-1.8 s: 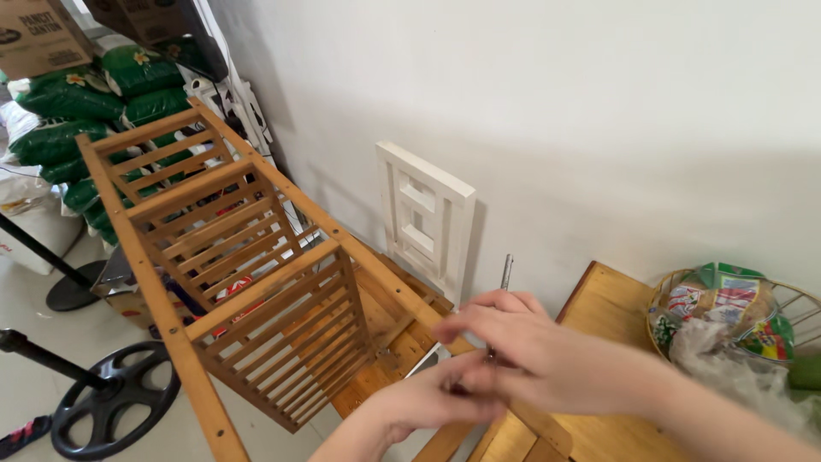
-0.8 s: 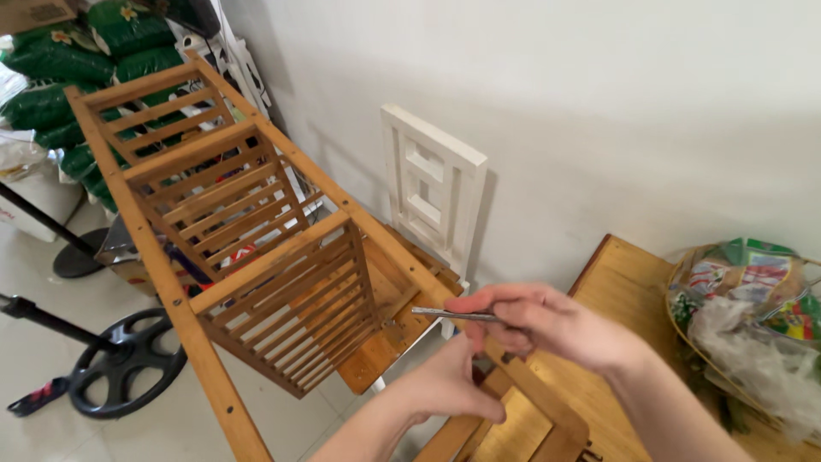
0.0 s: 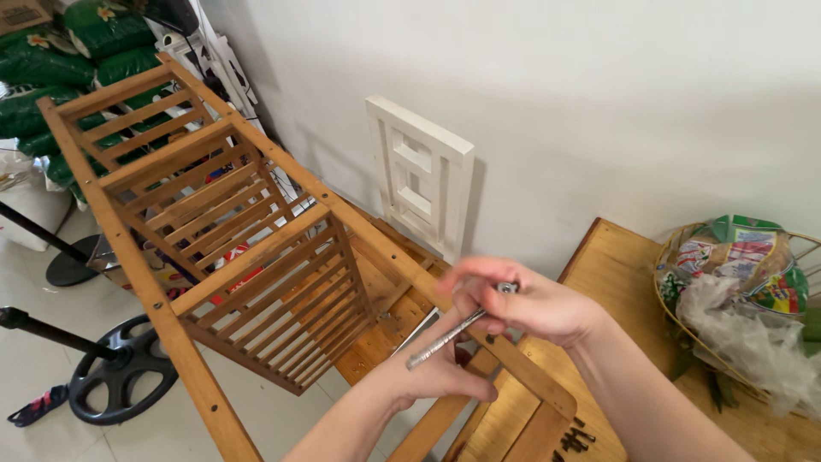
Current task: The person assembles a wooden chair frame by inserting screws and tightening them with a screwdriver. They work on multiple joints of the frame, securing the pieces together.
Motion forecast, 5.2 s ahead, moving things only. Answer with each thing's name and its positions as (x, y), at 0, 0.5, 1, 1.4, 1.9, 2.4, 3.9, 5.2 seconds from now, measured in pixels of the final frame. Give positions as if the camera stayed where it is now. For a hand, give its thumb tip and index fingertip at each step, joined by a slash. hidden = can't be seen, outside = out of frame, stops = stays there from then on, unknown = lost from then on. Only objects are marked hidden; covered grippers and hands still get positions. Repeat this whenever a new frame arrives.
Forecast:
metal T-handle socket screwdriver: (467, 323) (454, 317) (492, 269) (491, 269) (462, 252) (427, 284) (460, 302) (557, 368)
left hand: (488, 397)/(494, 315) (495, 394)/(492, 339) (501, 396)/(501, 324) (500, 395)/(491, 308) (499, 390)/(449, 331) (485, 395)/(468, 341) (445, 402)/(429, 373) (478, 442)/(444, 398)
right hand: (488, 293)/(449, 300) (468, 301)/(456, 316) (505, 259)/(490, 279) (518, 258)/(483, 255) (473, 265)/(467, 243) (445, 279)/(449, 292) (478, 256)/(474, 291) (518, 341)/(500, 323)

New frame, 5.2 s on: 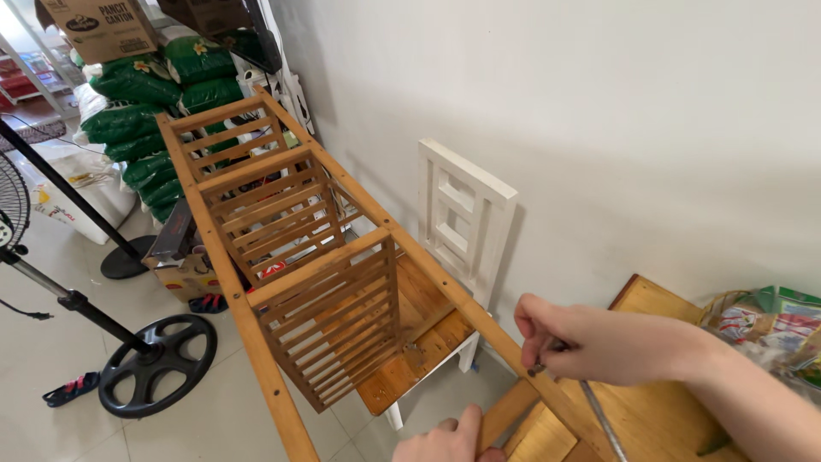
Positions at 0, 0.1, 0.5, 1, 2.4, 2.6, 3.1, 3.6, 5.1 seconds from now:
metal T-handle socket screwdriver: (585, 388) (597, 386) (545, 357) (549, 278) (427, 219) (409, 209) (397, 198) (378, 194) (385, 188)
left hand: outside/(467, 418) outside/(467, 417) outside/(467, 415) (480, 448)/(460, 407) (322, 295)/(344, 247) (336, 295)/(353, 249) (354, 291)/(374, 275) (340, 307)/(366, 274) (385, 209)/(394, 211)
right hand: (551, 359)/(535, 341) (559, 355)/(533, 337) (578, 349)/(523, 347) (575, 286)/(563, 287) (415, 205)/(417, 219) (398, 199)/(406, 211) (386, 191)/(400, 201) (372, 185)/(390, 189) (370, 181)/(374, 175)

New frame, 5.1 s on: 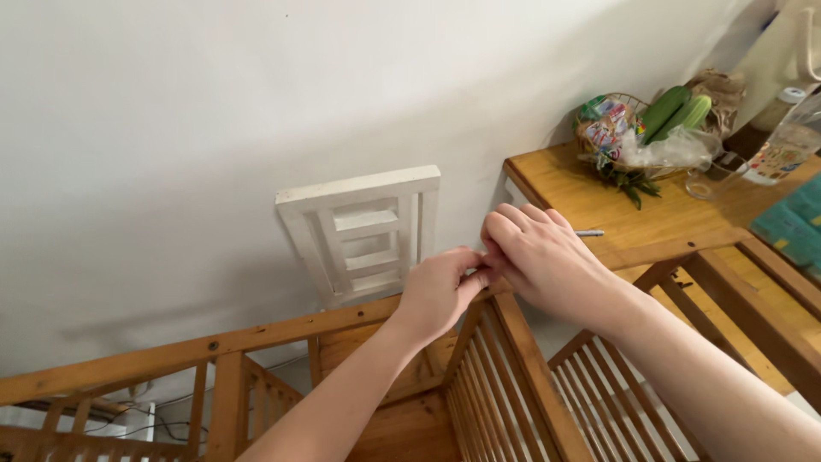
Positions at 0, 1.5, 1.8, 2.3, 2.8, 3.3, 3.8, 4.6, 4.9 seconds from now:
metal T-handle socket screwdriver: (584, 234) (506, 243) (507, 247) (471, 275) (433, 305) (473, 273) (503, 253) (507, 244) (496, 236)
left hand: (491, 275)/(491, 268) (506, 278)/(501, 267) (510, 278)/(501, 270) (513, 279)/(507, 270) (479, 271)/(476, 287) (484, 278)/(479, 278) (489, 281)/(491, 283) (498, 283)/(493, 276) (499, 285)/(494, 279)
right hand: (489, 262)/(496, 249) (496, 232)/(541, 164) (493, 240)/(492, 158) (503, 281)/(378, 234) (499, 284)/(428, 283) (445, 258)/(511, 190) (528, 285)/(481, 268) (513, 190)/(578, 163) (472, 147)/(497, 135)

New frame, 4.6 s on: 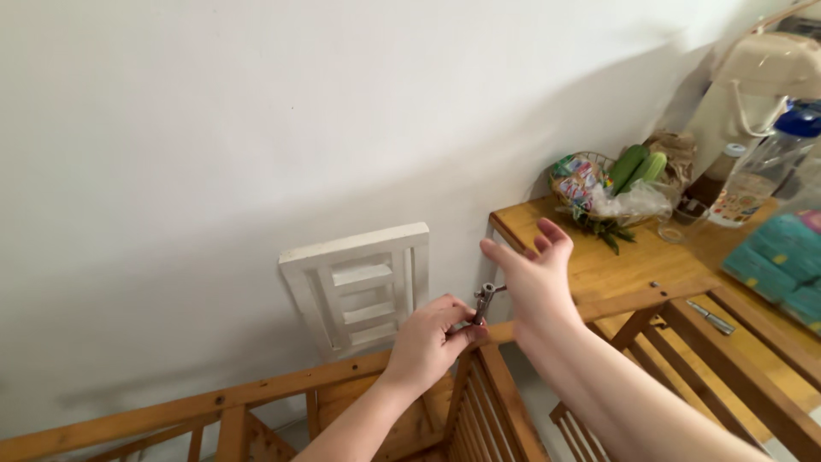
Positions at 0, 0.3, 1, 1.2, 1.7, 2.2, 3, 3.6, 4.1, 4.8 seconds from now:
metal T-handle socket screwdriver: (488, 294) (477, 287) (419, 272) (420, 271) (478, 300) (500, 288) (498, 296) (496, 303) (466, 291) (483, 336)
left hand: (481, 330)/(477, 324) (483, 332)/(478, 327) (481, 334)/(475, 334) (470, 330)/(466, 328) (463, 334)/(472, 317) (492, 328)/(476, 320) (486, 341)/(476, 335) (491, 336)/(477, 328) (489, 333)/(461, 334) (470, 345)/(473, 333)
right hand: (488, 245)/(545, 220) (451, 209)/(473, 198) (416, 284)/(431, 256) (411, 289)/(416, 265) (456, 402)/(466, 390) (558, 303)/(544, 284) (438, 283)/(388, 242) (543, 398)/(560, 379) (460, 248)/(486, 257) (505, 372)/(486, 365)

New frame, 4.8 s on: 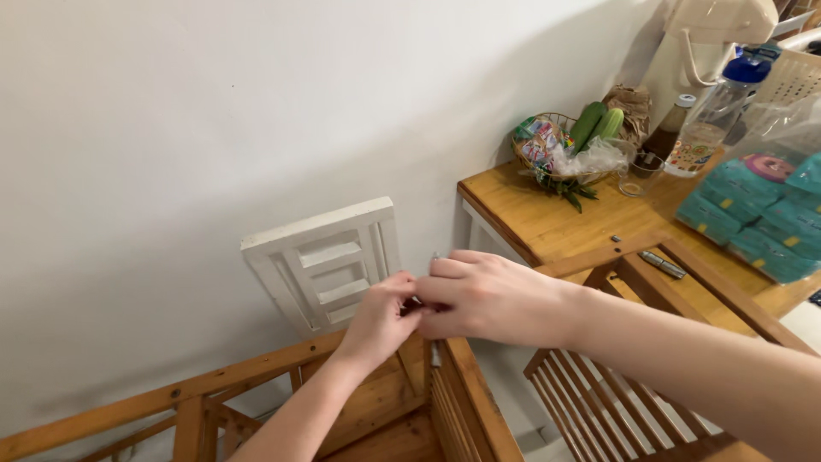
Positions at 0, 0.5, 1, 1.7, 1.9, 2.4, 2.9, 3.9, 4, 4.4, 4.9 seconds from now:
metal T-handle socket screwdriver: (435, 302) (442, 265) (430, 255) (394, 246) (380, 277) (429, 277) (430, 251) (404, 265) (400, 273) (421, 280) (423, 244)
left hand: (427, 312)/(430, 300) (425, 309)/(434, 297) (433, 308)/(433, 299) (437, 301)/(422, 295) (432, 299)/(420, 297) (429, 306)/(425, 301) (437, 298)/(418, 299) (438, 305)/(413, 303) (437, 312)/(416, 304) (428, 306)/(415, 305) (431, 314)/(417, 302)
right hand: (452, 334)/(433, 330) (485, 316)/(460, 311) (468, 230)/(441, 234) (402, 252)/(381, 247) (411, 280)/(379, 269) (444, 296)/(425, 289) (458, 260)/(438, 242) (422, 268)/(398, 257) (428, 269)/(405, 263) (429, 265)/(421, 265) (434, 237)/(411, 232)

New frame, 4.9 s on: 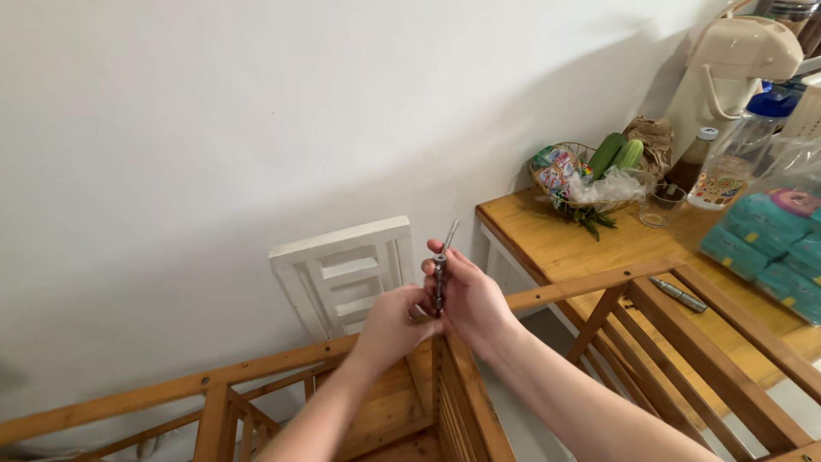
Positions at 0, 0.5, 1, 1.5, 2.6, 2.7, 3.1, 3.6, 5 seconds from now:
metal T-handle socket screwdriver: (441, 261) (417, 270) (405, 302) (436, 266) (467, 232) (459, 241) (439, 251) (475, 246) (475, 275)
left hand: (444, 328)/(432, 316) (448, 323)/(433, 316) (451, 320)/(428, 317) (447, 319)/(422, 317) (432, 296)/(435, 297) (430, 290)/(436, 296) (430, 288)/(437, 293) (441, 333)/(434, 313) (437, 392)/(429, 373)
right hand: (451, 254)/(430, 248) (431, 281)/(423, 283) (441, 319)/(416, 284) (430, 270)/(415, 254) (439, 242)/(445, 242) (437, 272)/(442, 262) (429, 300)/(439, 277) (466, 287)/(476, 270) (465, 309)/(477, 304)

